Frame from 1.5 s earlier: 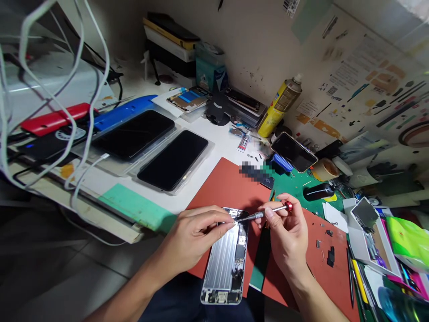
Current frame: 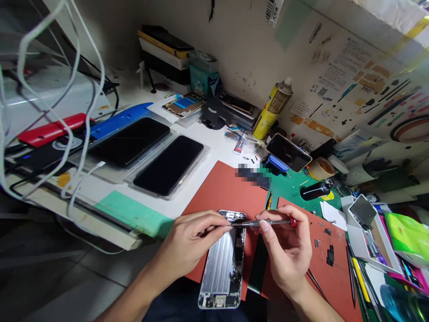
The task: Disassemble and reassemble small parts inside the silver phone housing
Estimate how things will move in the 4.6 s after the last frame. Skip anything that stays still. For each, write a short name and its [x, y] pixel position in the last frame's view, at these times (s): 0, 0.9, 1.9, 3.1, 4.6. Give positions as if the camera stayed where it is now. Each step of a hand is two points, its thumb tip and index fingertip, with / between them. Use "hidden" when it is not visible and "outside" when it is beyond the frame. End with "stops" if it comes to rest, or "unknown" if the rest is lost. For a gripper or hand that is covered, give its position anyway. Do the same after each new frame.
silver screwdriver with red cap: [264, 223] [261, 216] [242, 207] [241, 208] [231, 205]
left hand: [226, 225]/[228, 232] [211, 215]/[220, 217] [213, 244]/[220, 249] [214, 243]/[221, 249] [216, 243]/[213, 260]
right hand: [265, 224]/[277, 212] [266, 217]/[278, 204] [241, 207]/[247, 190] [239, 207]/[243, 190] [224, 203]/[225, 210]

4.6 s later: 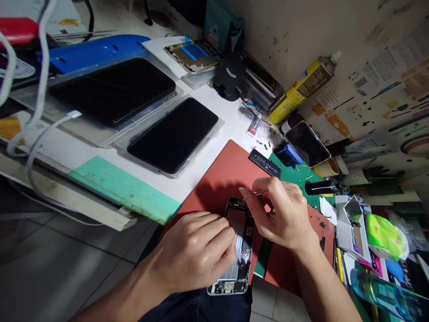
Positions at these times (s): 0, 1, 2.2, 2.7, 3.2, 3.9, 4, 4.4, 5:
silver screwdriver with red cap: [259, 196] [264, 200] [268, 190] [266, 189] [261, 195] stops
right hand: [248, 192]/[253, 202] [251, 189]/[259, 206] [254, 185]/[263, 192] [253, 184]/[262, 192] [254, 200]/[250, 206] [252, 191]/[251, 200] [250, 191]/[251, 200] [253, 188]/[253, 199] [254, 190]/[254, 197]

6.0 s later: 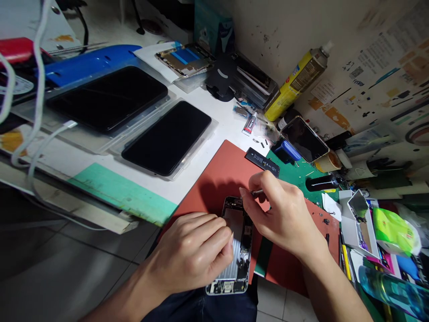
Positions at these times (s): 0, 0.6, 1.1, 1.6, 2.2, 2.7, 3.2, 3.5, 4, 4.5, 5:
silver phone housing: [231, 246] [234, 249] [242, 251] [238, 249] [238, 249] [240, 249] [239, 235] [236, 234] [228, 230] [222, 232] [215, 235]
silver screwdriver with red cap: [256, 193] [266, 193] [336, 224] [280, 218] [276, 222] stops
metal tweezers: hidden hidden hidden [333, 274] [333, 274] [333, 274] [333, 274] [341, 271] [355, 282] [321, 273] [294, 247]
left hand: [227, 230]/[227, 245] [227, 230]/[221, 249] [226, 227]/[228, 241] [225, 218]/[222, 227] [226, 218]/[225, 227] [229, 222]/[228, 228] [251, 253]/[235, 219] [250, 236]/[233, 210] [219, 238]/[239, 213] [219, 247]/[239, 232] [217, 250]/[237, 248]
right hand: [250, 193]/[251, 199] [257, 188]/[260, 198] [335, 227]/[333, 236] [285, 226]/[275, 224] [267, 269]/[255, 265] [283, 254]/[271, 270] [319, 267]/[314, 269] [335, 277]/[329, 277] [322, 255]/[314, 254] [298, 259]/[290, 255] [284, 241]/[284, 241]

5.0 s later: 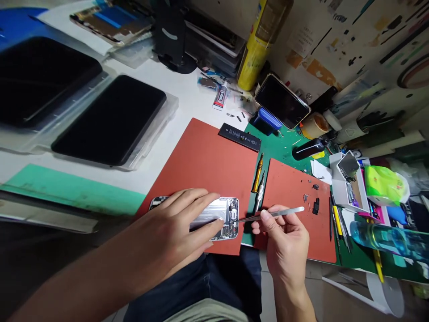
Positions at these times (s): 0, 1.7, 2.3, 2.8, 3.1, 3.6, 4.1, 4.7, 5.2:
metal tweezers: [269, 216] [267, 229] stops
left hand: [199, 232]/[221, 227] [208, 243]/[219, 242] [198, 243]/[220, 242] [197, 245]/[223, 242] [196, 245]/[223, 242] [198, 244]/[226, 241] [197, 245]/[227, 242] [198, 245]/[223, 242] [197, 245]/[226, 242]
right hand: [264, 213]/[267, 212] [262, 224]/[264, 225] [260, 224]/[263, 225] stops

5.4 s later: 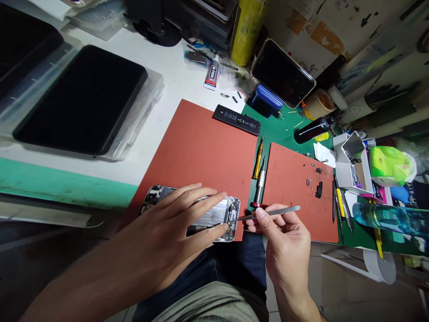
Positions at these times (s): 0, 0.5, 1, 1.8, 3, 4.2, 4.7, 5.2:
metal tweezers: [267, 214] [267, 215] [268, 213] [267, 214] [267, 214] [268, 214] [289, 232] [261, 223]
right hand: [259, 210]/[262, 211] [260, 209]/[263, 211] [261, 210]/[263, 211] [259, 210]/[263, 211] [259, 210]/[263, 212] [259, 209]/[262, 212] [284, 213]/[274, 226] [229, 220]/[236, 232]

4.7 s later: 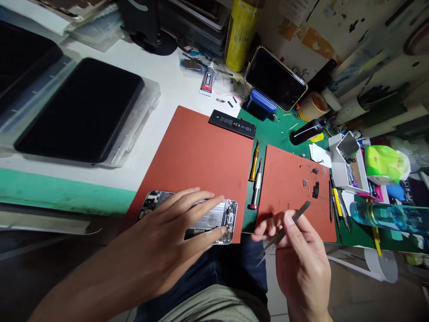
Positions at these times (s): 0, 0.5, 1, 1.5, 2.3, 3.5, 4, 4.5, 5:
metal tweezers: [284, 233] [258, 225] [256, 224] [256, 224] [259, 223] [258, 220] stops
left hand: [199, 238]/[226, 233] [201, 235]/[226, 229] [201, 240]/[227, 231] [202, 241]/[227, 231] [200, 237]/[227, 230] [200, 236]/[229, 224] [200, 235]/[229, 221] stops
right hand: [279, 214]/[270, 228] [226, 223]/[234, 235] [228, 223]/[237, 238] [228, 222]/[237, 237] [230, 217]/[238, 230] [226, 215]/[236, 225] stops

